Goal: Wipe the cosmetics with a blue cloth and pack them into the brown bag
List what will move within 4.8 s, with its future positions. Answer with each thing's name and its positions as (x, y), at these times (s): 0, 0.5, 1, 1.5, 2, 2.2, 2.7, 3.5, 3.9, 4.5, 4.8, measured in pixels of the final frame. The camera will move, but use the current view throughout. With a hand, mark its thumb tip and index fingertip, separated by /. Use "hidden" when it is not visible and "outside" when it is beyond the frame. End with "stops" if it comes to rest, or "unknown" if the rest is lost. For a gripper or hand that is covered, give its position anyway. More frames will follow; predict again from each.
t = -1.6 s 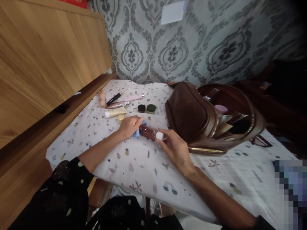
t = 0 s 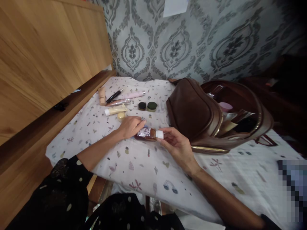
brown bottle with white cap: (149, 134) (151, 135) (150, 133) (148, 136) (151, 134) (152, 135) (152, 132) (154, 133) (156, 131) (161, 131) (160, 129)
blue cloth: (141, 125) (156, 133) (139, 127) (148, 128) (148, 128) (151, 132) (143, 124) (151, 130) (148, 130) (154, 130) (150, 128)
left hand: (146, 120)/(137, 130) (155, 135)/(156, 129) (143, 125)/(140, 128) (149, 128)/(145, 134) (150, 127)/(153, 126) (153, 137)/(156, 128) (148, 131)/(140, 127) (147, 131)/(155, 121) (152, 136)/(154, 127) (150, 133)/(163, 125) (153, 139)/(154, 123)
right hand: (157, 139)/(158, 132) (157, 138)/(158, 132) (158, 137)/(159, 132) (157, 142)/(153, 138) (159, 136)/(158, 134) (159, 134)/(160, 135) (159, 136)/(158, 129) (159, 134)/(160, 133) (160, 137)/(161, 128) (158, 135)/(163, 130) (160, 132)/(163, 129)

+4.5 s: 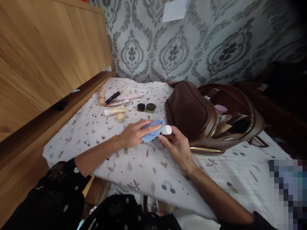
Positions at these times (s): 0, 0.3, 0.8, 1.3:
blue cloth: (153, 130) (149, 129) (145, 131) (147, 129)
left hand: (149, 133)/(162, 126) (152, 139)/(153, 124) (152, 141)/(151, 132) (156, 136)/(151, 128)
right hand: (157, 135)/(161, 131) (158, 133)/(162, 130) (153, 139)/(154, 130) (155, 136)/(160, 126)

